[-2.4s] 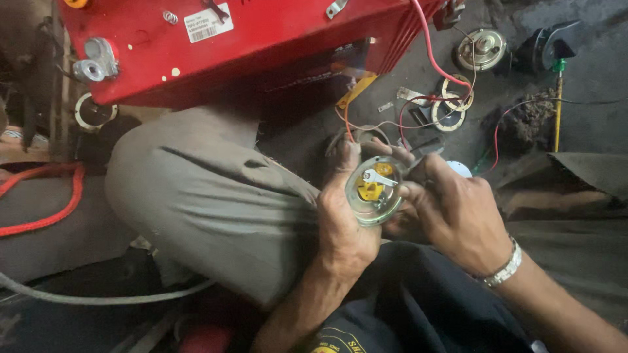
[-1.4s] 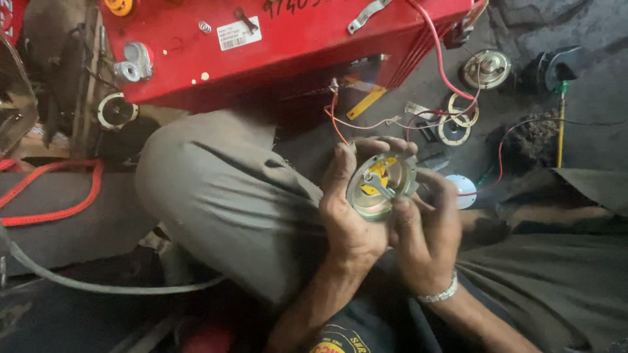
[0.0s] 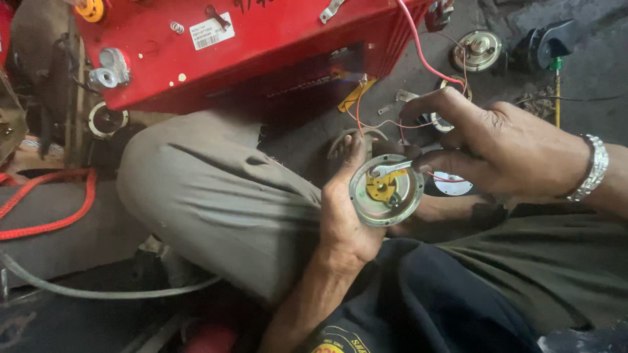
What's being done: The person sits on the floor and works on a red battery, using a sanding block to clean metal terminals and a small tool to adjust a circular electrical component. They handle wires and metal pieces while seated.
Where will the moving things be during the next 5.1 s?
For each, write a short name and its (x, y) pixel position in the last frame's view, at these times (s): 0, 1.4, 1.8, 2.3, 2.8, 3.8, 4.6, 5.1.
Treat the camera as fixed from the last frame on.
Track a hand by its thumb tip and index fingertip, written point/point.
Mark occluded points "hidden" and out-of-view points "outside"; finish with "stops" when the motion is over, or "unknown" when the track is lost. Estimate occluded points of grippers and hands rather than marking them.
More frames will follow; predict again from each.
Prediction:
round metal horn housing with yellow insert and wires: (386, 189) (389, 200) (387, 198) (384, 195) (386, 197) (385, 195) (366, 201) (411, 219)
small silver spanner: (396, 168) (385, 173) (384, 177) (382, 181) (381, 188) (380, 194) hidden hidden
left hand: (354, 144)/(381, 141) (362, 148)/(379, 141) (362, 146)/(380, 142) (357, 149)/(380, 145) (357, 152)/(383, 146) (352, 160)/(393, 159) (363, 170)/(388, 155) (411, 209)/(401, 174)
right hand: (428, 168)/(410, 108) (422, 169)/(437, 131) (422, 175)/(440, 151) (418, 183)/(426, 171) (417, 189)/(417, 180) (416, 195)/(396, 180) (407, 195)/(385, 181) (424, 184)/(409, 181)

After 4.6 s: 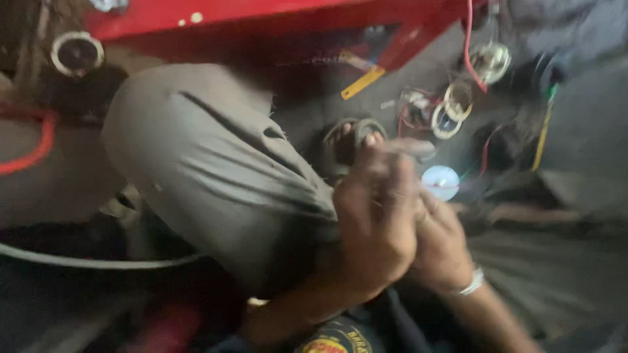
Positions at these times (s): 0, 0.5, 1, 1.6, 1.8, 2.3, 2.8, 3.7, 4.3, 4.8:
round metal horn housing with yellow insert and wires: (394, 196) (455, 224) (469, 220) (470, 203) (437, 185) (408, 180) (363, 158) (365, 177) (358, 136) (426, 152)
small silver spanner: hidden hidden hidden hidden (453, 274) (490, 134) (461, 99) (461, 99) (461, 99) hidden
dark grey piece of sandpaper: (409, 157) (409, 157) (409, 157) (409, 157) (407, 157) (404, 155) (400, 154) (475, 186) (547, 201) (537, 164)
left hand: (406, 164)/(425, 155) (455, 214)/(459, 177) (483, 256)/(473, 159) (512, 242)/(474, 148) (479, 225)/(454, 149) (409, 168)/(405, 133) (335, 131)/(363, 116) (334, 122)/(387, 121) (274, 43)/(373, 49) (358, 81)/(436, 84)
right hand: (406, 198)/(384, 180) (419, 191)/(401, 185) (470, 203)/(450, 208) (438, 214)/(427, 234) (464, 256)/(459, 283) (460, 152)/(463, 166) (420, 153)/(418, 143) (479, 173)/(478, 155) (487, 178)/(488, 141) (461, 178)/(502, 149)

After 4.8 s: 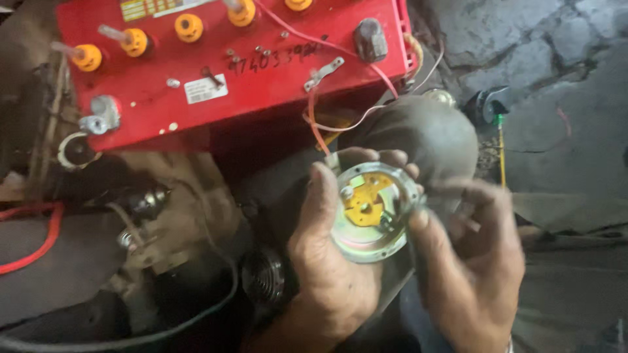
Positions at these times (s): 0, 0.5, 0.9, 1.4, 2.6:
round metal horn housing with yellow insert and wires: (371, 211) (370, 207) (372, 212) (375, 211) (402, 201)
dark grey piece of sandpaper: (434, 218) (426, 206) (432, 232) (498, 210) (379, 198)
left hand: (305, 172)/(365, 158) (300, 171)/(363, 156) (298, 171)/(363, 159) (284, 174)/(362, 157) (334, 187)/(376, 180)
right hand: (415, 216)/(442, 183) (412, 225)/(457, 192) (393, 249)/(445, 210) (520, 201)/(536, 176) (379, 230)/(355, 212)

